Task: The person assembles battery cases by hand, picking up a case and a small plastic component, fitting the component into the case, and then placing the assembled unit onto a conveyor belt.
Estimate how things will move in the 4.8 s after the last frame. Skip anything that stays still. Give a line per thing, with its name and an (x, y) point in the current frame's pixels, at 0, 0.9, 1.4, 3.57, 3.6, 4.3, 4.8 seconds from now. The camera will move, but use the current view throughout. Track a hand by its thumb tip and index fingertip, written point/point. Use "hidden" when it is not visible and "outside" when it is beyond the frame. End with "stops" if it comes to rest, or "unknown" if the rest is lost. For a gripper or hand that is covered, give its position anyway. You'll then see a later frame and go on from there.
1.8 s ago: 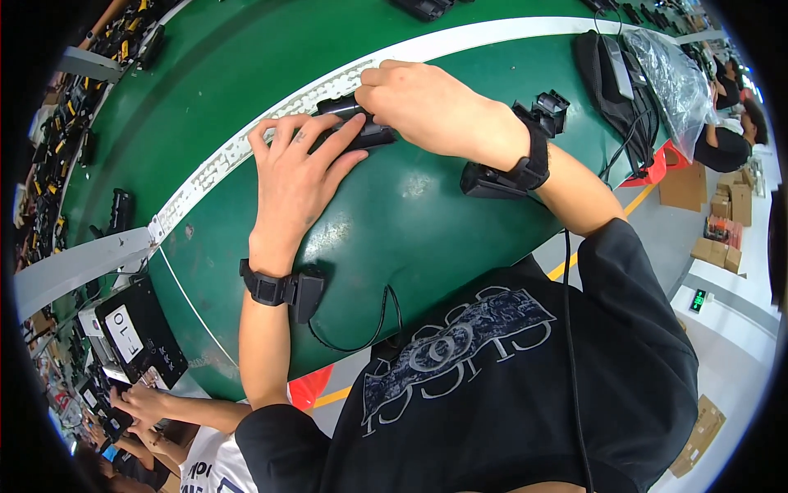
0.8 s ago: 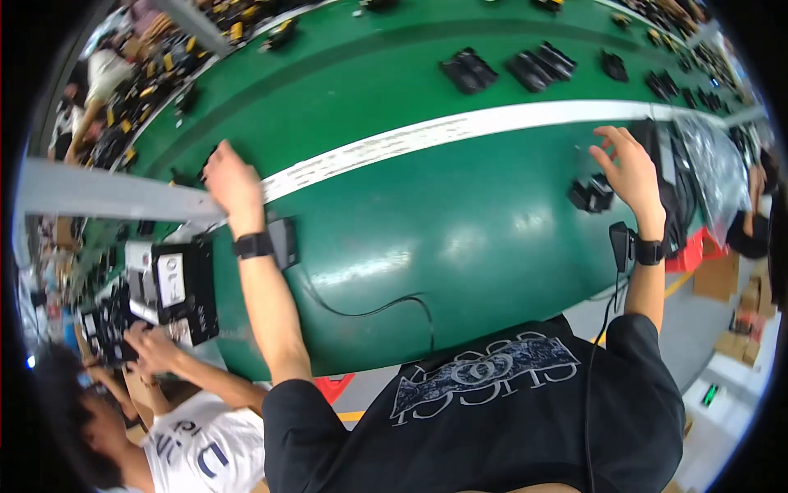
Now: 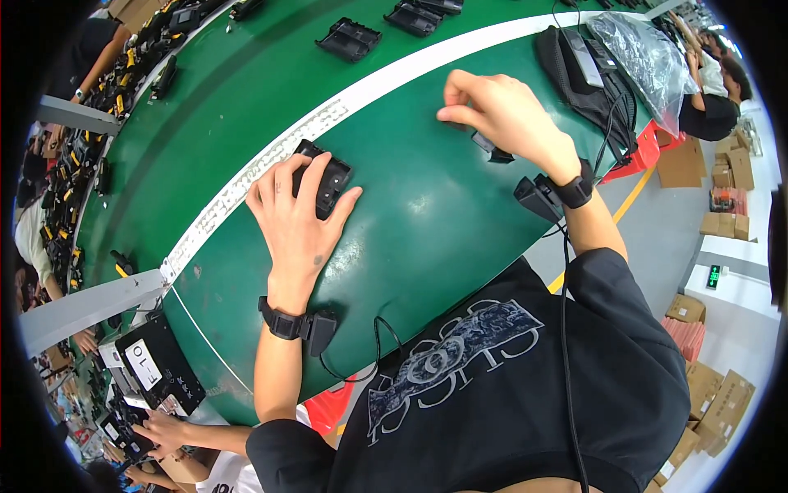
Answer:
black plastic battery case: (323, 179) (365, 193) (366, 199) (377, 43) stops
black case with yellow battery: (122, 263) (122, 263) (122, 263) (194, 154) (212, 148) (313, 155) (292, 140)
small black plastic component: (477, 118) (396, 136) (390, 178) hidden hidden hidden hidden
left hand: (345, 191)/(324, 156) (356, 210)/(334, 162) (369, 224)/(361, 162) (187, 186)/(185, 169) (206, 178)/(207, 159) (262, 175)/(267, 178) (215, 180)/(189, 143)
right hand: (445, 113)/(456, 102) (409, 137)/(416, 124) (401, 180)/(409, 167) (485, 122)/(495, 117) (484, 124)/(496, 120) (432, 124)/(424, 93) (315, 157)/(291, 125)

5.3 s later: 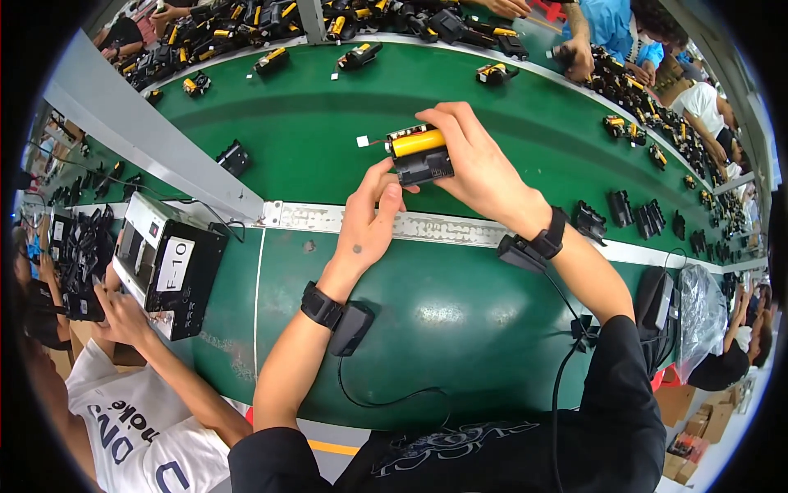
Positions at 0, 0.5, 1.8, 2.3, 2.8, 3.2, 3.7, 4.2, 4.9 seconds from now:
black case with yellow battery: (419, 154) (370, 158) (266, 2) (260, 4) (242, 8) hidden hidden hidden hidden
black plastic battery case: (233, 158) (233, 158) (233, 158) (233, 158) (233, 158) (260, 160) (291, 162) (492, 253) (473, 246)
small black plastic component: hidden hidden hidden hidden hidden hidden hidden (582, 321) (556, 300)
left hand: (396, 180)/(399, 157) (352, 155)/(363, 153) outside/(276, 7) outside/(267, 7) (249, 12)/(257, 18) (320, 115)/(301, 97) (296, 159)/(286, 140) (468, 256)/(478, 246) (457, 271)/(460, 244)
right hand: (431, 171)/(421, 116) (423, 199)/(429, 142) (429, 175)/(435, 177) (434, 173)/(444, 177) (437, 172)/(448, 177) (439, 168)/(450, 173) (571, 263)/(575, 244) (589, 324)/(594, 310) (536, 291)/(535, 279)

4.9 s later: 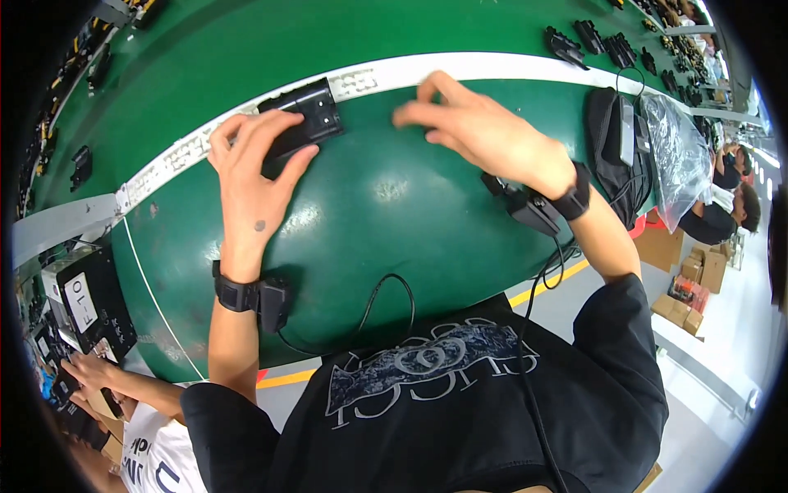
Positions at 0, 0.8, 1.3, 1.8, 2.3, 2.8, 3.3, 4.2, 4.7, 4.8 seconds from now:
black plastic battery case: (299, 117) (321, 131) (319, 129) (319, 132) (344, 37) (411, 18) stops
black plastic battery case: (81, 166) (81, 166) (81, 166) (81, 166) (81, 166) (111, 122) (297, 101) (323, 133) (329, 144) (328, 144)
small black plastic component: (458, 145) (361, 120) (348, 117) hidden hidden hidden hidden hidden hidden hidden
left hand: (308, 152)/(294, 121) (331, 165)/(328, 116) (331, 158)/(331, 117) (328, 155)/(336, 121) (144, 141)/(131, 103) (110, 136)/(106, 108) (255, 144)/(282, 123) (330, 181)/(305, 173) (328, 186)/(318, 165) (328, 187)/(323, 156)
right hand: (427, 140)/(417, 125) (381, 119)/(390, 105) (353, 118)/(364, 110) (346, 120)/(352, 109) (397, 29)/(405, 21) (547, 156)/(553, 147) (490, 183)/(503, 165) (447, 170)/(436, 166) (468, 125)/(458, 113) (472, 136)/(452, 125)

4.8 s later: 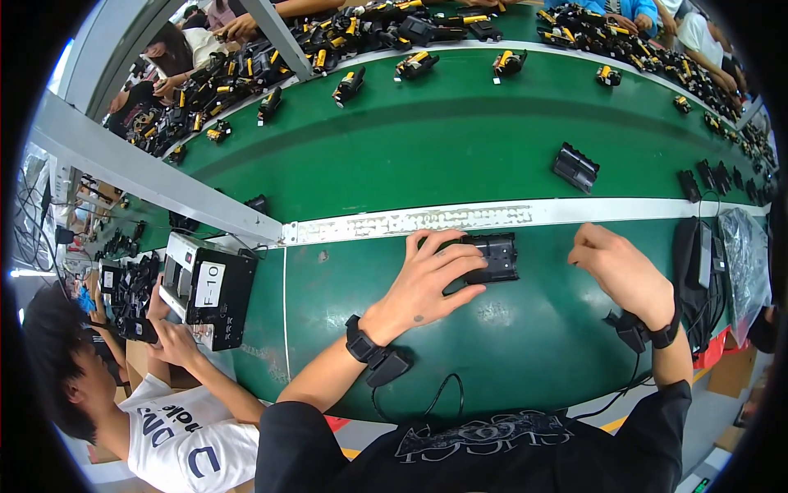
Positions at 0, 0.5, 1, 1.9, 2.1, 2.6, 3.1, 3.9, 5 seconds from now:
black plastic battery case: (489, 258) (490, 259) (494, 260) (492, 257) (494, 256) (493, 256) (494, 260) (564, 190) (564, 190)
black plastic battery case: (255, 206) (255, 206) (255, 206) (255, 206) (255, 206) (255, 206) (255, 206) (296, 180) (481, 238)
small black plastic component: hidden (536, 247) (516, 245) hidden hidden hidden hidden hidden hidden
small black plastic component: hidden hidden hidden hidden hidden hidden hidden (608, 315) (586, 292)
left hand: (476, 291)/(480, 266) (475, 291)/(483, 253) (469, 285)/(482, 250) (470, 283)/(489, 258) (470, 281)/(490, 255) (466, 281)/(488, 254) (454, 265)/(469, 231) (302, 185)/(304, 165) (419, 235)/(422, 202)
right hand: (588, 267)/(575, 257) (544, 260)/(548, 244) (536, 249)/(538, 241) (512, 261)/(511, 250) (504, 255)/(510, 249) (511, 249)/(510, 242) (503, 241)/(499, 239) (631, 303)/(642, 296) (585, 284)/(587, 275)

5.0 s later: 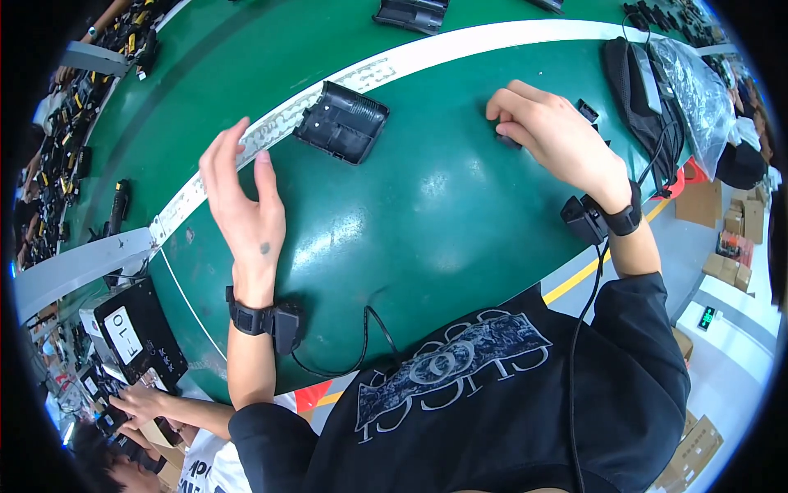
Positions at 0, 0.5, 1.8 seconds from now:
black plastic battery case: (341, 122) (351, 152) (386, 159)
small black plastic component: (507, 138) (490, 131) hidden
left hand: (266, 155)/(248, 118) (359, 182)/(349, 160) (371, 199)/(387, 162)
right hand: (503, 129)/(502, 117) (495, 139)/(501, 123) (413, 159)/(418, 145)

